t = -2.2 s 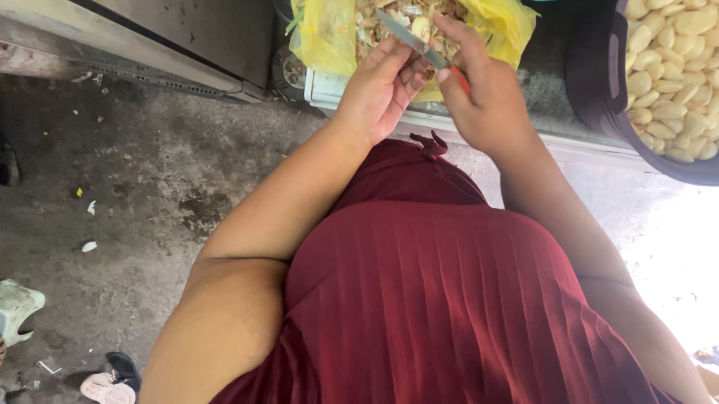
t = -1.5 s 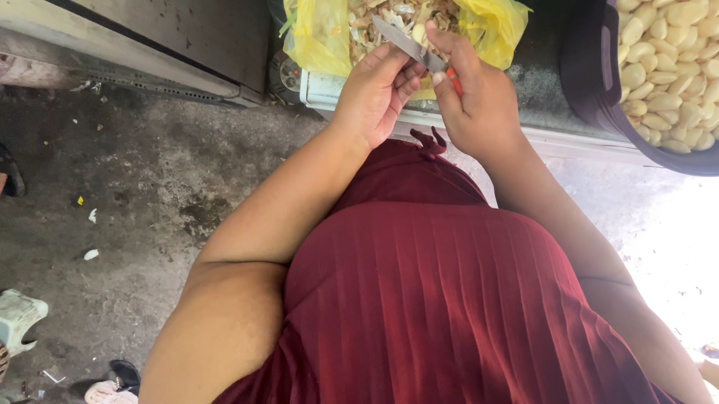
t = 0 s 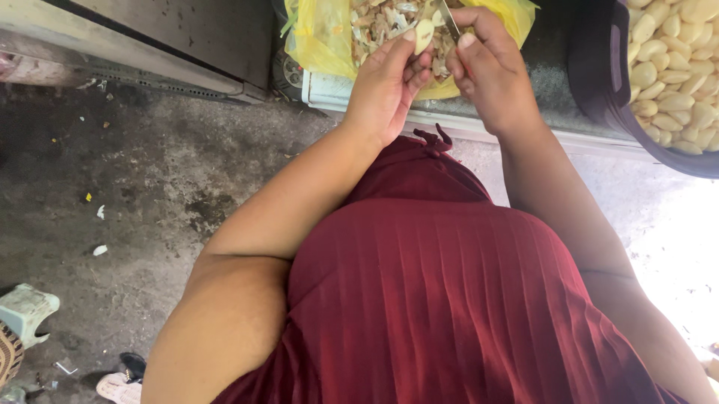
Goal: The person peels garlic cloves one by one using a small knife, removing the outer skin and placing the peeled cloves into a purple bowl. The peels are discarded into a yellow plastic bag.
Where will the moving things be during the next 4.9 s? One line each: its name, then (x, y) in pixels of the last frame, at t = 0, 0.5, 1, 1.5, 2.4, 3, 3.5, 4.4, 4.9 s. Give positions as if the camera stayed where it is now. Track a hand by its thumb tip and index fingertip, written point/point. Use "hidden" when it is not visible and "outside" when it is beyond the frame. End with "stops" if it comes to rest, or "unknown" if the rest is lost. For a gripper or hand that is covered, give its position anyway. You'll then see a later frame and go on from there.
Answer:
small knife with orange handle: (456, 36) (459, 40) (470, 38) (447, 51) (442, 42) (466, 32) (454, 38) (432, 48) (433, 45)
pale garlic clove: (424, 36) (426, 38) (426, 37) (428, 29) (429, 35) (429, 45) (419, 19) stops
left hand: (410, 35)/(422, 42) (410, 41)/(425, 31) (420, 44)/(432, 19) (423, 49)/(423, 19) (428, 48)/(427, 22) (419, 49)/(438, 38) (409, 32)/(418, 17) (412, 34)/(416, 20) (419, 35)/(424, 24)
right hand: (461, 29)/(442, 14) (466, 49)/outside (478, 44)/(463, 10) (454, 65)/(449, 28) (449, 52)/(452, 31) (472, 27)/(464, 1) (457, 40)/(454, 6) (438, 60)/(439, 19) (437, 50)/(447, 10)

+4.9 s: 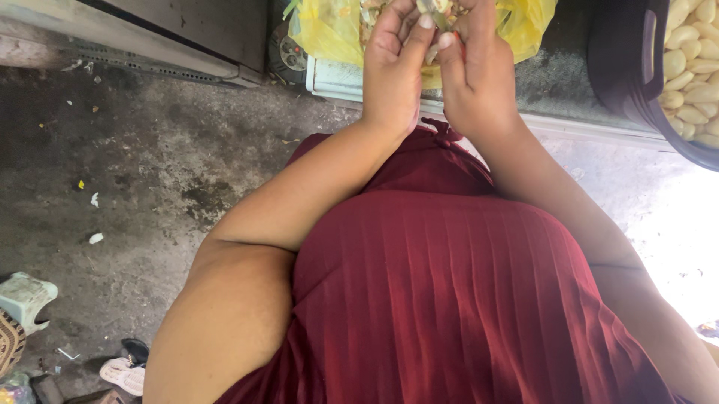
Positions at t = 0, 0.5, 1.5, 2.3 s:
small knife with orange handle: (444, 29) (460, 31) (461, 33) (485, 1)
pale garlic clove: (430, 6) (430, 3) (437, 9) outside
left hand: (428, 18)/(433, 7) (426, 9)/outside (431, 23)/outside (443, 3)/outside
right hand: (448, 35)/outside (474, 20)/(459, 1) (468, 18)/outside outside

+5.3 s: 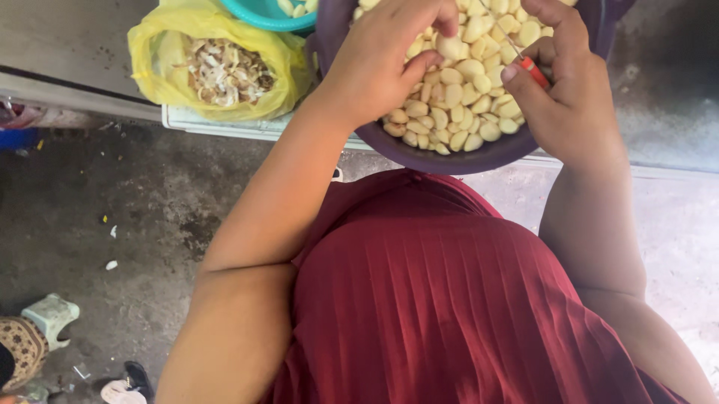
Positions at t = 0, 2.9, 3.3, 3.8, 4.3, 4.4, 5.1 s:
small knife with orange handle: (520, 58) (536, 37) (504, 40) (399, 52) (271, 66) (233, 70) (319, 84)
pale garlic clove: hidden hidden (445, 23) (407, 12) (253, 43) (223, 53) (256, 11)
left hand: (436, 59)/(439, 33) (443, 0)/outside (435, 32)/(455, 22) (391, 23)/(420, 9) (243, 52)/(260, 38) (214, 66)/(229, 50) (248, 13)/(253, 7)
right hand: (510, 70)/(534, 17) (523, 53)/(547, 4) (495, 53)/(519, 8) (446, 63)/(446, 17) (282, 71)/(253, 42) (245, 75)/(219, 50) (312, 106)/(321, 50)

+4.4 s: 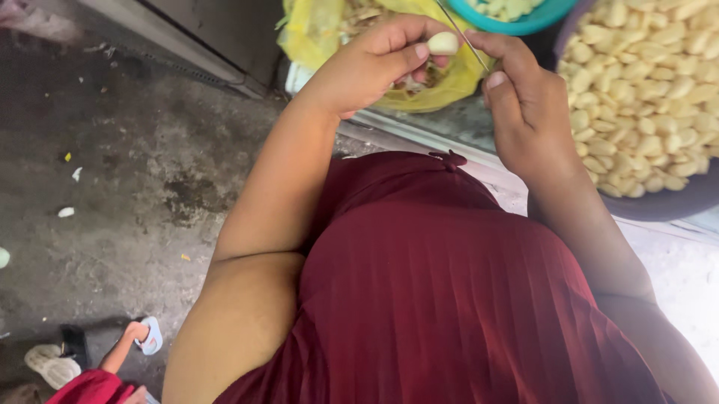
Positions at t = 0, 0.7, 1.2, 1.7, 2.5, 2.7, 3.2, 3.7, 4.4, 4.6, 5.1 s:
small knife with orange handle: (484, 66) (535, 100) outside outside (622, 103) (553, 88) (458, 74) (453, 87) (465, 68) hidden hidden
pale garlic clove: (443, 44) (475, 12) hidden hidden hidden hidden hidden hidden hidden hidden hidden
pale garlic clove: hidden hidden hidden hidden (607, 73) (526, 60) (429, 62) (429, 65) (424, 64) (422, 62) (420, 53)
left hand: (427, 53)/(448, 42) (469, 12)/(470, 7) (698, 123)/outside (674, 137)/(700, 128) (596, 92)/(614, 64) (523, 79)/(532, 51) (427, 75)/(429, 46) (426, 79)/(425, 53) (421, 75)/(423, 49) stops
right hand: (499, 75)/(477, 43) (523, 119)/(546, 68) outside outside (628, 119)/(635, 76) (565, 99)/(556, 61) (472, 81)/(456, 59) (458, 94)/(449, 66) (468, 74)/(464, 48) (463, 83)/(471, 44) (474, 72)/(463, 40)

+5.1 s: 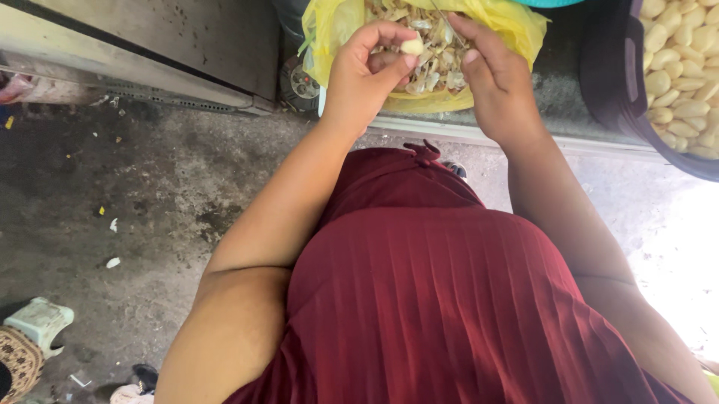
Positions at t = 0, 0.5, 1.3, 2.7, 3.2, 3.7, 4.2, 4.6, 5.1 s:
small knife with orange handle: hidden hidden (615, 99) outside (478, 75) (431, 78) (426, 95) (439, 81) (448, 65)
pale garlic clove: hidden hidden hidden outside (428, 82) (393, 70) (406, 63) (420, 51) (421, 46)
left hand: (414, 63)/(412, 41) (417, 67)/(399, 5) outside (627, 17)/outside (435, 90)/(426, 71) (399, 79)/(391, 60) (404, 83)/(398, 44) (414, 69)/(406, 35) (429, 63)/(410, 49)
right hand: (469, 56)/(454, 26) (463, 63)/(463, 29) (597, 117)/(635, 47) outside (480, 94)/(477, 45) (428, 94)/(432, 43) (430, 107)/(431, 55) (444, 94)/(445, 40) (452, 74)/(434, 36)

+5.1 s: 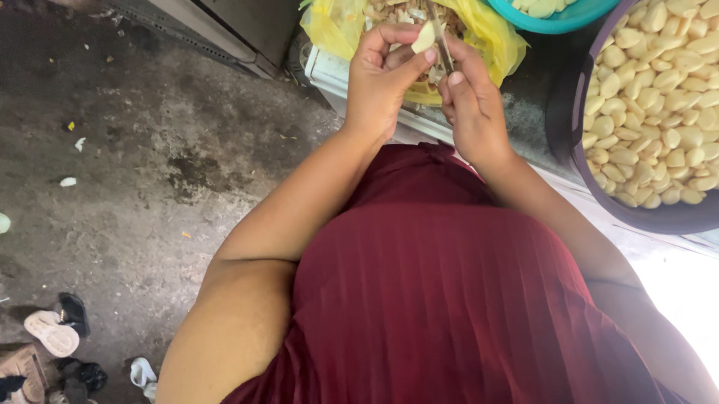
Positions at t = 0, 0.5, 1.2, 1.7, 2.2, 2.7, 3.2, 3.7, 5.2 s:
small knife with orange handle: (447, 63) (452, 67) (455, 64) (451, 66) (463, 66) (475, 56) hidden hidden outside
pale garlic clove: (424, 38) (433, 52) (436, 48) (426, 48) (425, 47) (426, 46) (431, 53) (415, 52) hidden
left hand: (428, 57)/(412, 39) (437, 66)/(422, 51) (440, 65)/(424, 51) (431, 63)/(417, 45) (416, 60)/(419, 33) (408, 53)/(423, 35) (413, 52)/(430, 41) (403, 52)/(414, 40) outside
right hand: (449, 73)/(439, 30) (456, 73)/(443, 28) (460, 71)/(448, 38) (461, 71)/(447, 44) (469, 60)/(453, 30) (473, 54)/(467, 22) (453, 73)/(446, 34) (471, 71)/(465, 37) outside

